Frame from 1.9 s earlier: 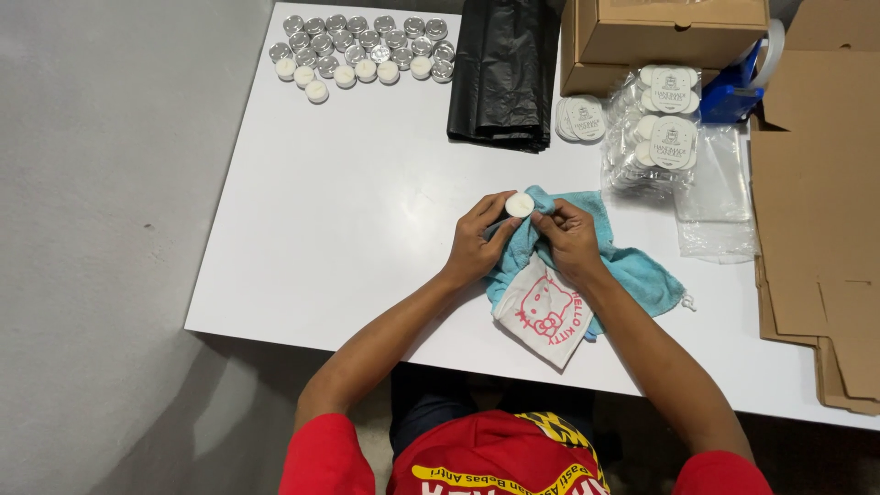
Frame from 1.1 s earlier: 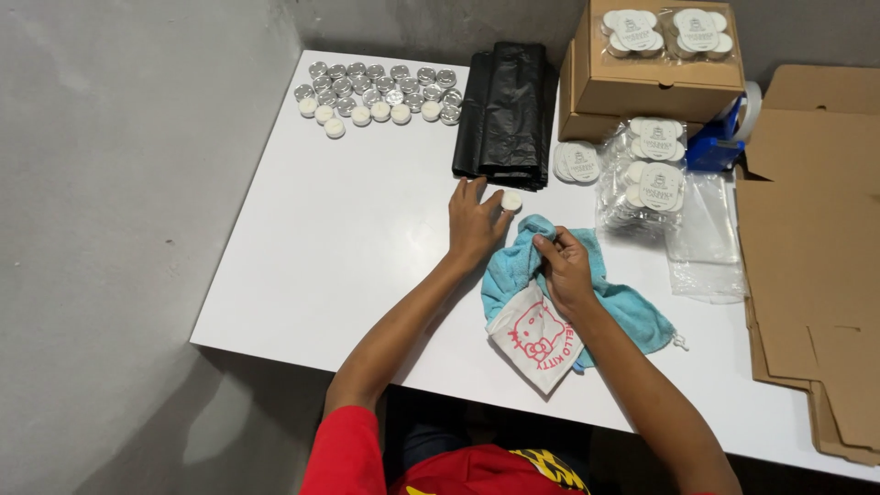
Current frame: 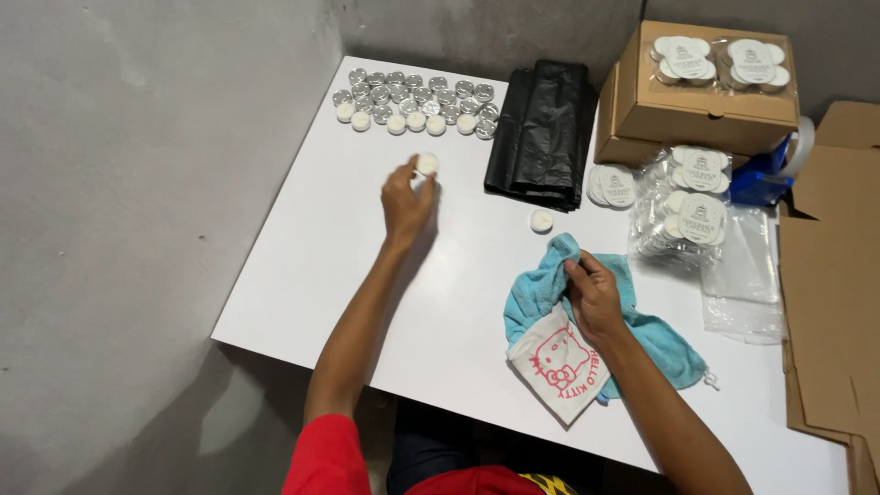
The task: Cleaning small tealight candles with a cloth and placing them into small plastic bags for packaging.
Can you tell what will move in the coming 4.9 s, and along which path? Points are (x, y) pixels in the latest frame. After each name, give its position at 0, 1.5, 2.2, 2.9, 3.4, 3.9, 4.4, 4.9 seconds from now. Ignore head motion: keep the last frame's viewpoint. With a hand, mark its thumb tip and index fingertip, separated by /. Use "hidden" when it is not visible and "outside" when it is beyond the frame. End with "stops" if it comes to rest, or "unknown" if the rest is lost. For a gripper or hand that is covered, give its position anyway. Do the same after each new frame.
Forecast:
white tealight candle: (426, 165) (554, 275) (547, 268) (510, 223) (526, 217) stops
white tealight candle: (360, 121) (360, 121) (360, 121) (360, 121) (360, 121) (360, 121) (359, 117) (385, 153)
left hand: (432, 176)/(417, 159) (554, 288)/(554, 256) (547, 280)/(545, 250) (513, 234)/(504, 214) (528, 229)/(517, 209) (480, 196)/(466, 187) (369, 128)/(346, 124) (394, 161)/(377, 152)
right hand: (565, 261)/(561, 247) (565, 276)/(565, 265) (556, 277)/(556, 266) (567, 260)/(567, 258) (563, 262)/(561, 259) (564, 264)/(563, 259) (569, 266)/(568, 263) (560, 268)/(558, 259)

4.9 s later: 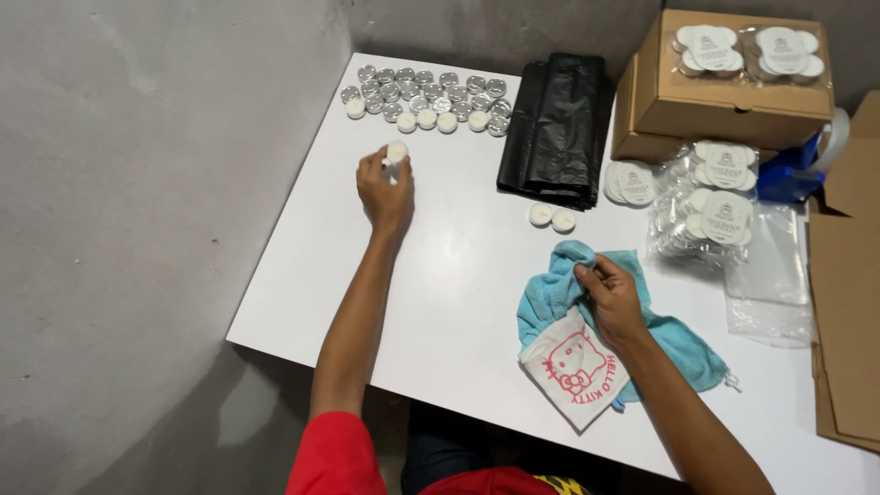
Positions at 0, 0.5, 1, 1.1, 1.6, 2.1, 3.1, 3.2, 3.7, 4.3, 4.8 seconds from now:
white tealight candle: (396, 153) (557, 271) (548, 276) (549, 276) (546, 280) (547, 277) (502, 218) (505, 219) (512, 220) stops
white tealight candle: (355, 107) (355, 107) (355, 107) (355, 107) (355, 107) (355, 107) (355, 107) (355, 107) (355, 107) (353, 109) (437, 192)
left hand: (405, 161)/(389, 152) (557, 287)/(553, 256) (549, 290)/(544, 263) (550, 291)/(545, 264) (547, 293)/(542, 265) (547, 292)/(544, 264) (505, 230)/(494, 212) (508, 231)/(496, 213) (448, 174)/(435, 161) (362, 116)/(346, 111) (442, 207)/(430, 184)
right hand: (577, 269)/(575, 260) (563, 278)/(558, 259) (562, 278)/(559, 278) (559, 281)/(553, 276) (558, 285)/(558, 281) (553, 289)/(546, 268) (567, 275)/(566, 276) (566, 274)/(565, 275) (570, 273)/(568, 272) (571, 278)/(582, 289) (564, 278)/(562, 271)

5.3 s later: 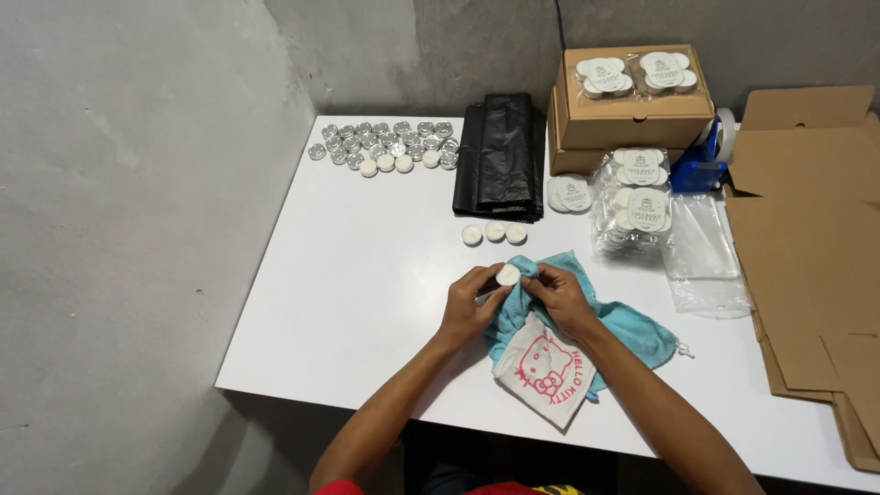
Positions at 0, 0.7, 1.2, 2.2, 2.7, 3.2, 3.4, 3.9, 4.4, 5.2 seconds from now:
turquoise Hello Kitty cloth: (565, 337) (565, 335) (561, 339) (559, 339) (557, 339) (556, 338) (555, 336) (558, 337) (568, 342) outside
left hand: (509, 285)/(504, 262) (505, 289)/(500, 264) (508, 294)/(506, 267) (511, 297)/(508, 273) (508, 295)/(505, 271) (507, 292)/(499, 267) (505, 289)/(495, 266) (508, 293)/(500, 268) (500, 286)/(486, 268) (498, 282)/(488, 266)
right hand: (516, 281)/(512, 273) (515, 286)/(511, 276) (523, 292)/(525, 279) (526, 285)/(532, 284) (519, 286)/(524, 290) (514, 289)/(516, 282) (513, 286)/(511, 278) (522, 284)/(518, 283) (533, 350)/(543, 303) outside

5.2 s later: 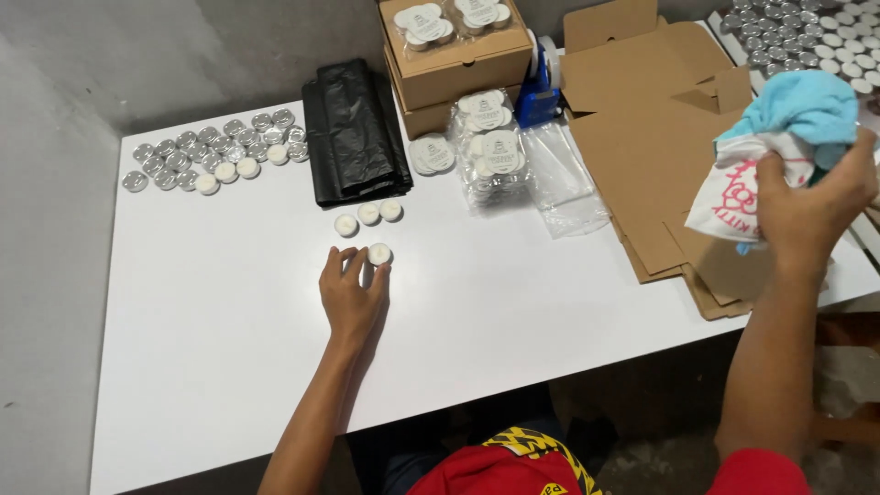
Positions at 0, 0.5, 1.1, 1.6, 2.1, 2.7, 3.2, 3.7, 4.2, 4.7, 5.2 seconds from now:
white tealight candle: (380, 254) (376, 249) (377, 250) (377, 250) (377, 250) (377, 250) (377, 250) (386, 237) (374, 260) (370, 289) (350, 312)
turquoise Hello Kitty cloth: (778, 151) (734, 206) (686, 219) stops
small clear plastic bag: (565, 182) (565, 182) (565, 182) (565, 194) (517, 271) (377, 299) (334, 284) (344, 285) (356, 287) (369, 292) (365, 282)
left hand: (381, 265)/(366, 251) (385, 259)/(362, 245) (416, 272)/(393, 252) (399, 274)/(386, 258) (445, 302)/(424, 254) (302, 305)/(340, 307) (297, 289)/(306, 284) (304, 294)/(313, 290) (316, 296)/(327, 288) (330, 296)/(344, 284) (322, 299)/(347, 279)
right hand: (766, 155)/(821, 131) (654, 207)/(675, 201) (585, 205)/(570, 189) (598, 218)/(599, 215) (548, 249)/(548, 224) (405, 283)/(404, 258) (389, 246)/(393, 232) (388, 253)/(393, 232) (384, 276)/(375, 249) (387, 302)/(363, 274) (372, 276)/(360, 265)

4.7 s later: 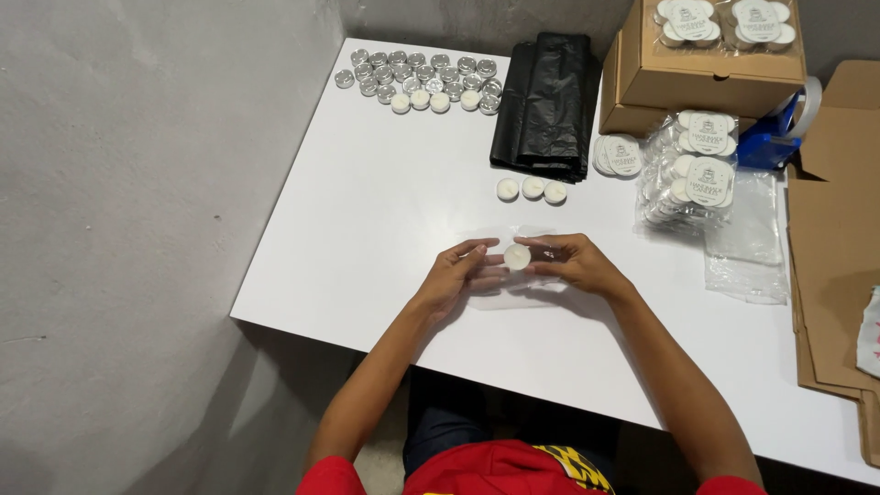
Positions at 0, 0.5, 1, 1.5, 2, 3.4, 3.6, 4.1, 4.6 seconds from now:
white tealight candle: (555, 194) (555, 194) (555, 194) (555, 194) (574, 188) (506, 242) (505, 242) (484, 243) (463, 230)
white tealight candle: (517, 256) (497, 268) (487, 257) (477, 249) (475, 248) (491, 263) (493, 266) (495, 268) (476, 253)
small clear plastic bag: (509, 258) (515, 247) (505, 238) (495, 231) (495, 231) (508, 243) (513, 244) (512, 242) (491, 228)
left hand: (483, 246)/(496, 241) (481, 245)/(504, 238) (488, 264)/(492, 238) (463, 239)/(479, 230) (462, 237)/(479, 230) (484, 260)/(497, 242) (484, 261)/(500, 244) (482, 258)/(495, 241) (468, 246)/(471, 228)
right hand: (529, 275)/(518, 240) (537, 245)/(529, 230) (555, 226)/(542, 215) (549, 211)/(576, 197) (568, 203)/(582, 181) (535, 241)/(526, 215) (538, 237)/(529, 228) (540, 232)/(528, 222) (544, 211)/(556, 191)

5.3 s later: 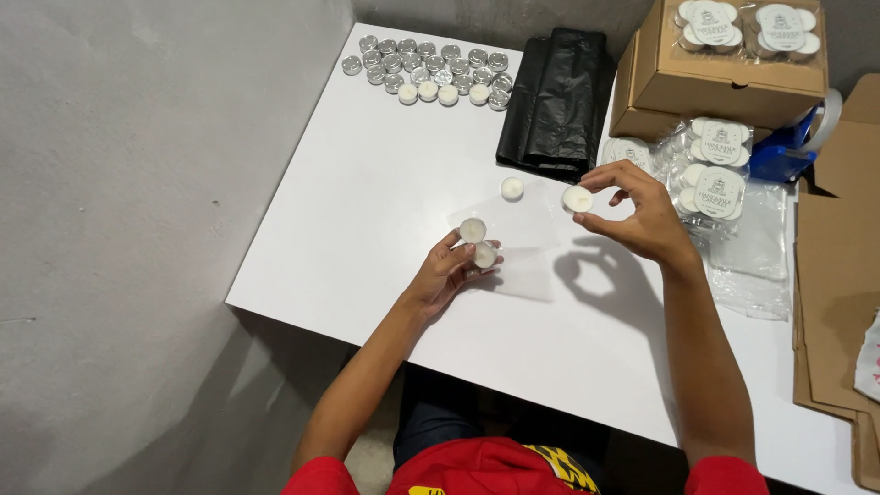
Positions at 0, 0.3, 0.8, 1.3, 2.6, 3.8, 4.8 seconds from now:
white tealight candle: (472, 230) (473, 232) (479, 236) (479, 240) (460, 232) (463, 248) (545, 255)
white tealight candle: (577, 199) (559, 207) (535, 236) (514, 259) (494, 247) (503, 260) (580, 242)
white tealight candle: (512, 188) (512, 188) (512, 188) (512, 188) (548, 198) (485, 236) (552, 238)
white tealight candle: (484, 254) (484, 257) (490, 261) (491, 263) (474, 255) (481, 267) (572, 258)
small clear plastic bag: (502, 228) (504, 229) (509, 237) (513, 241) (491, 225) (496, 241) (568, 234)
left hand: (473, 246)/(480, 230) (475, 247)/(481, 231) (484, 253)/(487, 235) (482, 258)/(483, 236) (468, 243)/(466, 227) (474, 250)/(476, 232) (531, 230)/(540, 223)
right hand: (577, 217)/(583, 186) (561, 223)/(567, 193) (545, 252)/(535, 221) (550, 246)/(535, 238) (550, 215)/(555, 185) (532, 220)/(517, 206) (592, 225)/(588, 221)

